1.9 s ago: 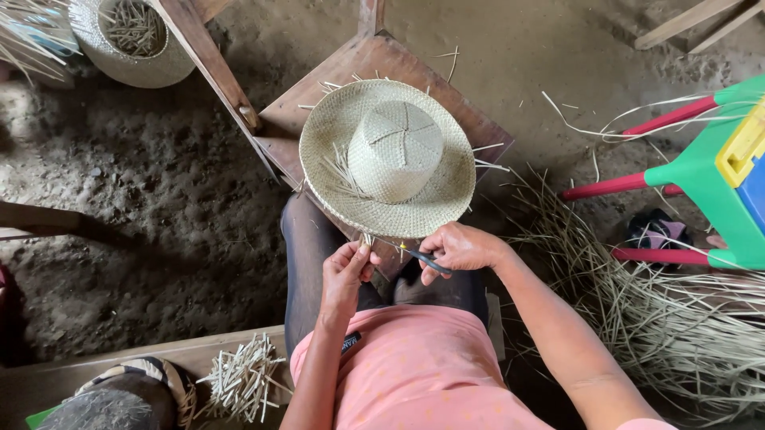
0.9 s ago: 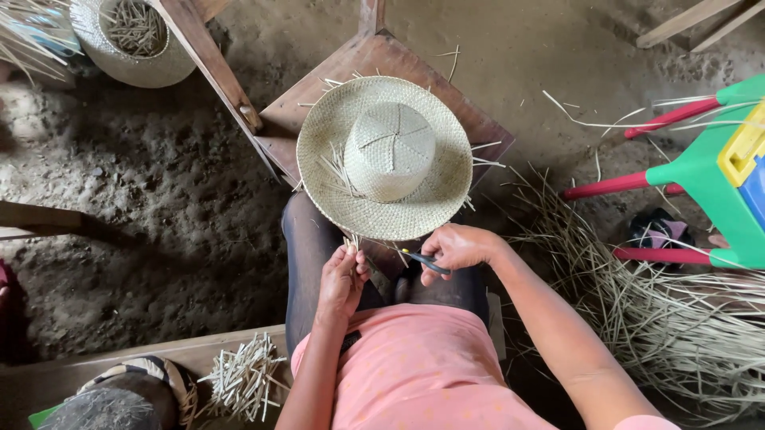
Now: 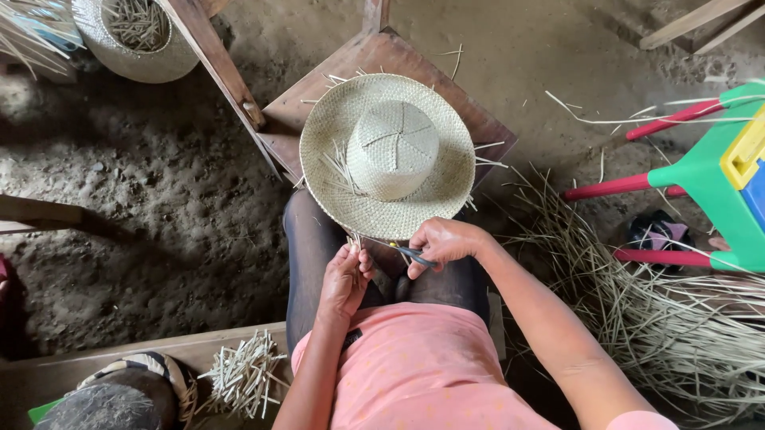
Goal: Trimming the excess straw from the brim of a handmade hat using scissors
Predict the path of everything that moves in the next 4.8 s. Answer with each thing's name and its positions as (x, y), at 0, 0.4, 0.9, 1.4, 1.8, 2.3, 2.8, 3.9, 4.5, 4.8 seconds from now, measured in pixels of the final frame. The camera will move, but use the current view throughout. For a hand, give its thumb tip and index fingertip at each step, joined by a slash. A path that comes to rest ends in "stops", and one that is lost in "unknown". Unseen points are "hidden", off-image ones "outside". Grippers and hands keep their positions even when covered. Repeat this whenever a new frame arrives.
black-handled scissors: (404, 250) (420, 253) (421, 230) (437, 213) (433, 214) (426, 251) (416, 255) (406, 247) stops
left hand: (357, 245)/(360, 246) (335, 241)/(342, 243) (330, 195)/(321, 184) (386, 243)/(382, 228) (381, 240)/(382, 250) (368, 241)/(371, 242) (356, 240)/(365, 246) (361, 237)/(370, 248) stops
right hand: (409, 279)/(418, 269) (435, 286)/(434, 272) (421, 247)/(424, 223) (420, 233)/(429, 214) (422, 233)/(428, 216) (437, 293)/(440, 263) (429, 290)/(437, 272) (419, 274)/(418, 268) stops

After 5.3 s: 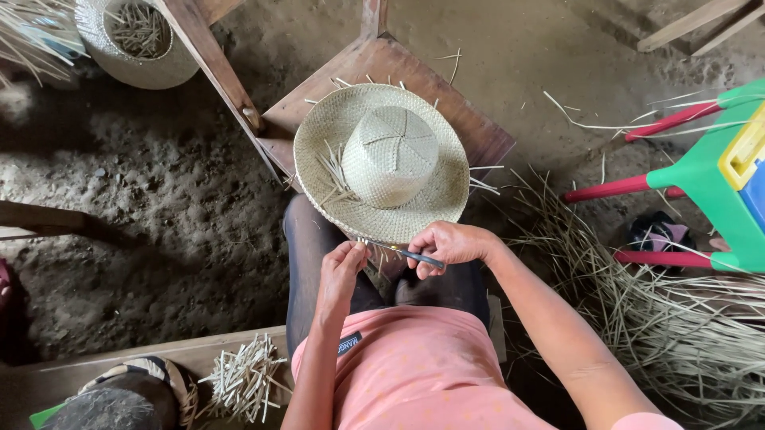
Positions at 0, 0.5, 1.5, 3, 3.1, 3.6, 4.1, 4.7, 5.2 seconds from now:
black-handled scissors: (403, 251) (405, 250) (423, 244) (405, 254) (405, 254) (405, 254) (439, 242) (409, 225) (410, 224)
left hand: (361, 244)/(370, 255) (358, 245)/(363, 253) (376, 252)/(373, 249) (369, 250)/(373, 254) (370, 252)/(373, 255) (369, 253)/(372, 256) (350, 220)/(352, 221) (368, 259)/(365, 242) (363, 256)/(365, 256)
right hand: (416, 280)/(412, 268) (418, 279)/(416, 267) (436, 278)/(427, 261) (417, 282)/(415, 264) (418, 284)/(417, 265) (419, 286)/(422, 268) (436, 270)/(429, 248) (403, 246)/(404, 224) (407, 248)/(409, 219)

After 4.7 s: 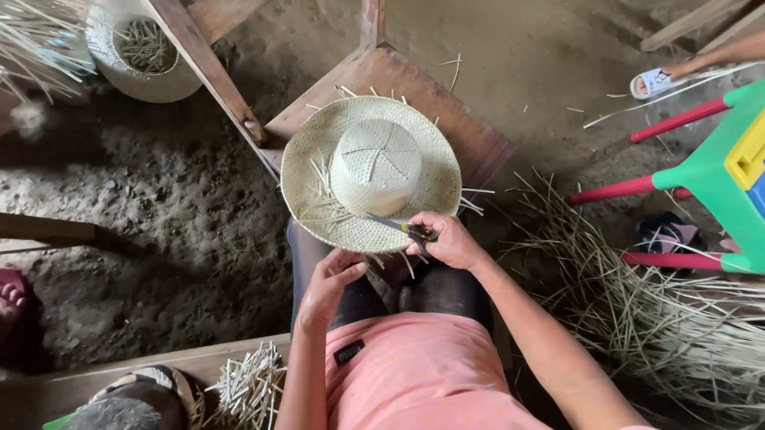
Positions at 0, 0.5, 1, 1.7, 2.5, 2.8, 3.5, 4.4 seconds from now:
black-handled scissors: (410, 231) (411, 230) (421, 279) (398, 270) (399, 270) (417, 266) (413, 232) (416, 242)
left hand: (369, 265)/(366, 249) (365, 262)/(367, 262) (358, 265)/(365, 270) (357, 266)/(364, 273) (359, 268)/(365, 274) (336, 255)/(341, 263) (371, 267)/(362, 242) (367, 268)/(371, 269)
right hand: (404, 252)/(405, 230) (409, 254)/(410, 225) (439, 310)/(436, 289) (408, 304)/(418, 282) (410, 303)/(422, 285) (433, 298)/(434, 278) (410, 249)/(412, 230) (424, 274)/(421, 236)

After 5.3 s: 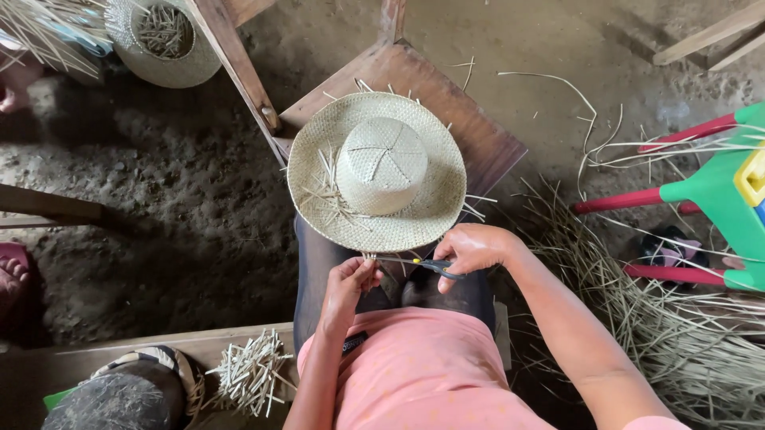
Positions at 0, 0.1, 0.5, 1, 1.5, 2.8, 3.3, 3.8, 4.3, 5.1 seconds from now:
woven straw hat: (377, 171) (377, 172) (377, 173) (379, 173) (379, 170) (400, 171) stops
black-handled scissors: (424, 264) (422, 261) (413, 260) (414, 260) (436, 248) (437, 237) (439, 244) (430, 271) (420, 264) (419, 265)
left hand: (371, 260)/(378, 265) (373, 261)/(379, 266) (374, 262)/(380, 268) (376, 264)/(381, 270) (355, 251)/(357, 260) (364, 252)/(358, 239) (378, 254)/(382, 267) (376, 257)/(381, 266) stops
right hand: (440, 296)/(449, 275) (436, 295)/(445, 275) (428, 292)/(432, 273) (429, 291)/(435, 275) (456, 280)/(450, 260) (428, 254)/(434, 238) (445, 262)/(443, 239) (443, 306)/(457, 286) (432, 297)/(437, 278) (431, 300)/(432, 284)

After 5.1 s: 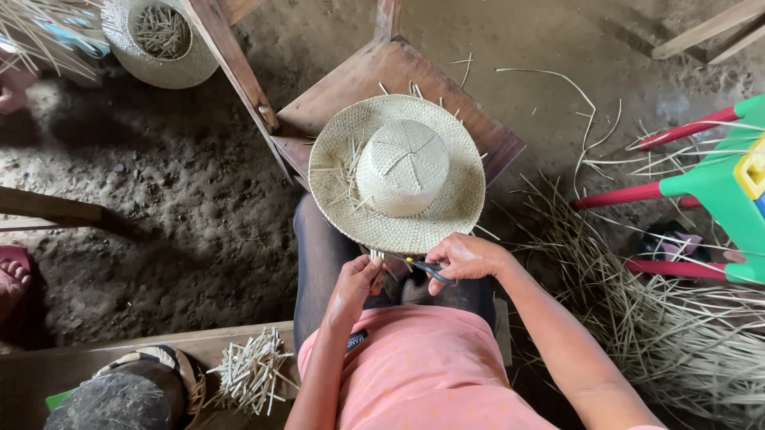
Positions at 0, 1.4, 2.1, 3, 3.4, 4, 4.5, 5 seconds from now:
black-handled scissors: (418, 263) (441, 248) (437, 227) (431, 232) (429, 251) (427, 264) (420, 263) (419, 264)
left hand: (379, 259)/(385, 267) (361, 216)/(354, 229) (384, 254)/(381, 231) (395, 257)/(389, 263) (377, 256)/(382, 262) stops
right hand: (431, 297)/(431, 282) (440, 270)/(434, 257) (424, 248)/(433, 231) (421, 251)/(427, 236) (439, 285)/(438, 253) (443, 297)/(448, 276) (433, 296)/(442, 274) (436, 297)/(435, 278)

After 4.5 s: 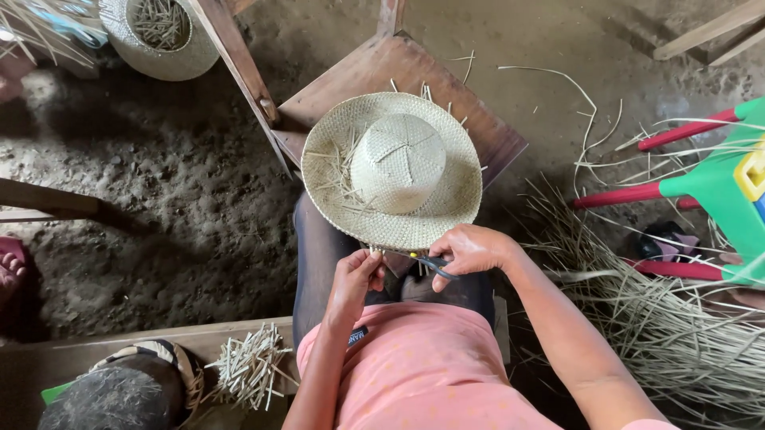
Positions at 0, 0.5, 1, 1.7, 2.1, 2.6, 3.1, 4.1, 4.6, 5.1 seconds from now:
black-handled scissors: (422, 259) (421, 260) (419, 260) (438, 261) (434, 237) (426, 229) (427, 226) (429, 224) (428, 263) (422, 263)
left hand: (380, 253)/(386, 260) (378, 253)/(385, 259) (381, 256)/(387, 263) (360, 250)/(366, 258) (351, 227)/(346, 237) (395, 253)/(392, 243) (382, 250)/(385, 249) (392, 245)/(394, 248) (373, 253)/(376, 253) (369, 251)/(373, 254)
right hand: (435, 293)/(443, 271) (437, 294)/(437, 275) (433, 293)/(432, 275) (455, 294)/(452, 275) (436, 259)/(437, 231) (418, 247)/(424, 228) (420, 242)/(426, 225) (427, 244)/(432, 222) (439, 298)/(444, 275) (434, 298)/(446, 275)

